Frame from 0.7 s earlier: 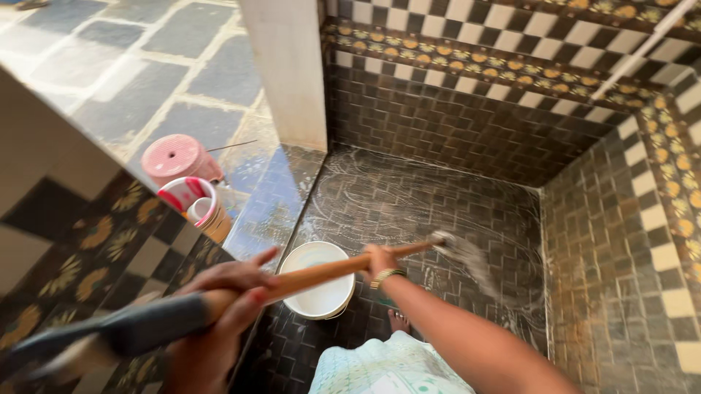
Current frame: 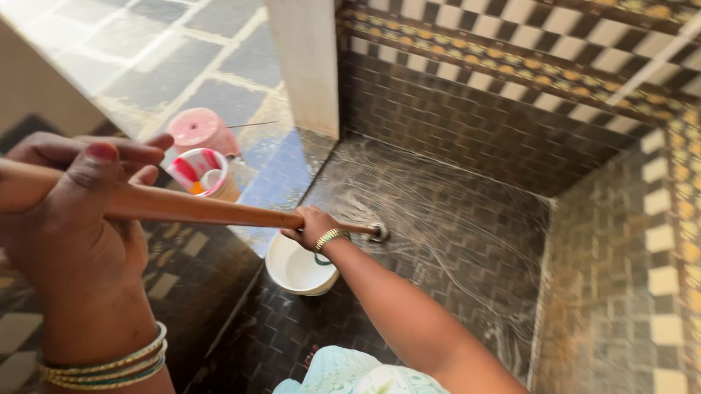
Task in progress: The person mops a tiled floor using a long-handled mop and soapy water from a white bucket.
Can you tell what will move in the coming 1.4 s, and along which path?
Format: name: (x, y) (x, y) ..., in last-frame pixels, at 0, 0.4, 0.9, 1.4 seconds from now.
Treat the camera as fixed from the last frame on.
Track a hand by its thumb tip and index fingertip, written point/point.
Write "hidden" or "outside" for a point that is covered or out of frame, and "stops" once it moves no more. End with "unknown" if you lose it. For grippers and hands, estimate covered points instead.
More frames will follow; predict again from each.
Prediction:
wooden-handled string mop: (263, 218) (402, 284) (321, 270) (307, 253)
left hand: (105, 145)/(107, 163) (347, 238)/(351, 242) (257, 294)/(264, 330) (166, 201)/(185, 221)
right hand: (282, 234)/(297, 225) (431, 296)/(439, 293) (331, 264)/(336, 252) (327, 265)/(334, 255)

